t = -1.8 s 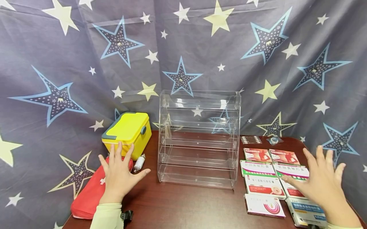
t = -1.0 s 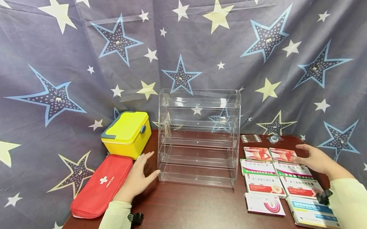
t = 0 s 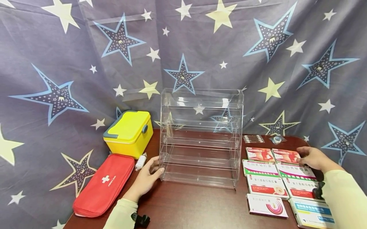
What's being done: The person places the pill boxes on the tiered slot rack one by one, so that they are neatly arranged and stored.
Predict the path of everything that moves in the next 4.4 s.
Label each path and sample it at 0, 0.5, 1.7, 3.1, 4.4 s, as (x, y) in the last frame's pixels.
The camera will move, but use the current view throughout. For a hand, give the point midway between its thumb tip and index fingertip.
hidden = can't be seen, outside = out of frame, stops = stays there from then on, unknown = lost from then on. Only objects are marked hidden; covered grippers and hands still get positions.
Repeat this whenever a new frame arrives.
small red pill box: (287, 156) (288, 156) (250, 82) (178, 96) (179, 96)
right hand: (292, 155) (292, 155) (261, 85) (186, 92) (259, 136)

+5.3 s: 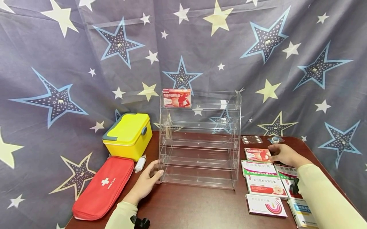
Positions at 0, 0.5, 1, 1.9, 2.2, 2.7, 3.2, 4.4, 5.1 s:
small red pill box: (258, 155) (259, 155) (261, 153) (269, 129) (270, 83) (224, 84) (221, 95) stops
right hand: (264, 153) (263, 153) (266, 151) (277, 127) (280, 89) (235, 82) (229, 89) (235, 91) (285, 150)

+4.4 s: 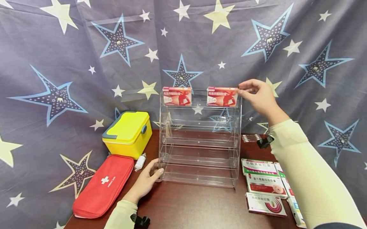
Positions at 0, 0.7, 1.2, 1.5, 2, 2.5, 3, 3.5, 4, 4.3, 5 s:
white pill box with green and magenta stripes: (279, 170) (279, 170) (279, 170) (298, 172) (300, 171) (302, 172) (300, 167) (296, 143) (248, 110) (207, 106) (181, 114)
right hand: (236, 90) (285, 150) (294, 163) (294, 167) (299, 167) (308, 168) (308, 164) (307, 143) (264, 109) (221, 103) (191, 110)

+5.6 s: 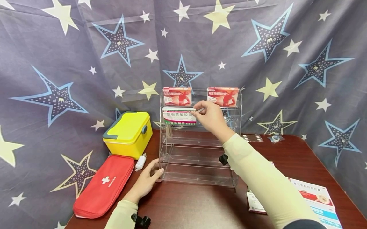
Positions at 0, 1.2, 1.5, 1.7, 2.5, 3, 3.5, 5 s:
white pill box with green and magenta stripes: (259, 167) (259, 167) (259, 167) (259, 167) (259, 167) (261, 165) (264, 163) (219, 114)
right hand: (189, 111) (246, 122) (261, 142) (261, 150) (263, 165) (265, 163) (271, 159) (229, 109)

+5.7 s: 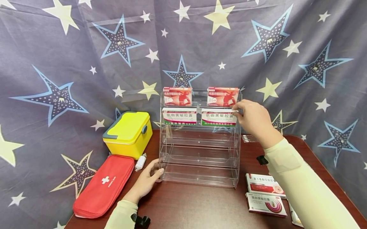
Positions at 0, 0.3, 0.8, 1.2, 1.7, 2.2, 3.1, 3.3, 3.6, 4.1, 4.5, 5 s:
white pill box with red band: (296, 187) (296, 187) (296, 187) (296, 187) (296, 187) (308, 190) (309, 189) (309, 188) (309, 184) (295, 141) (229, 128) (188, 131)
right hand: (230, 112) (230, 112) (232, 112) (266, 133) (301, 179) (307, 187) (313, 185) (315, 183) (318, 178) (312, 145) (244, 130) (198, 129)

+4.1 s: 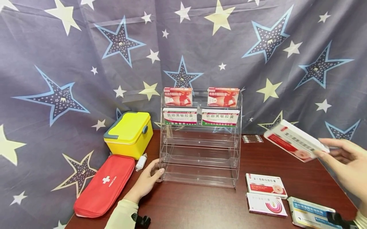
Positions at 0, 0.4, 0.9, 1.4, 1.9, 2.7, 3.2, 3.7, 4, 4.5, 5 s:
white pill box with red band: (295, 141) (230, 128) (189, 131) (183, 134) stops
right hand: (312, 146) (245, 130) (198, 129) (191, 131) (193, 130) (193, 132) (209, 134) (255, 162) (266, 176) (270, 182) (272, 184)

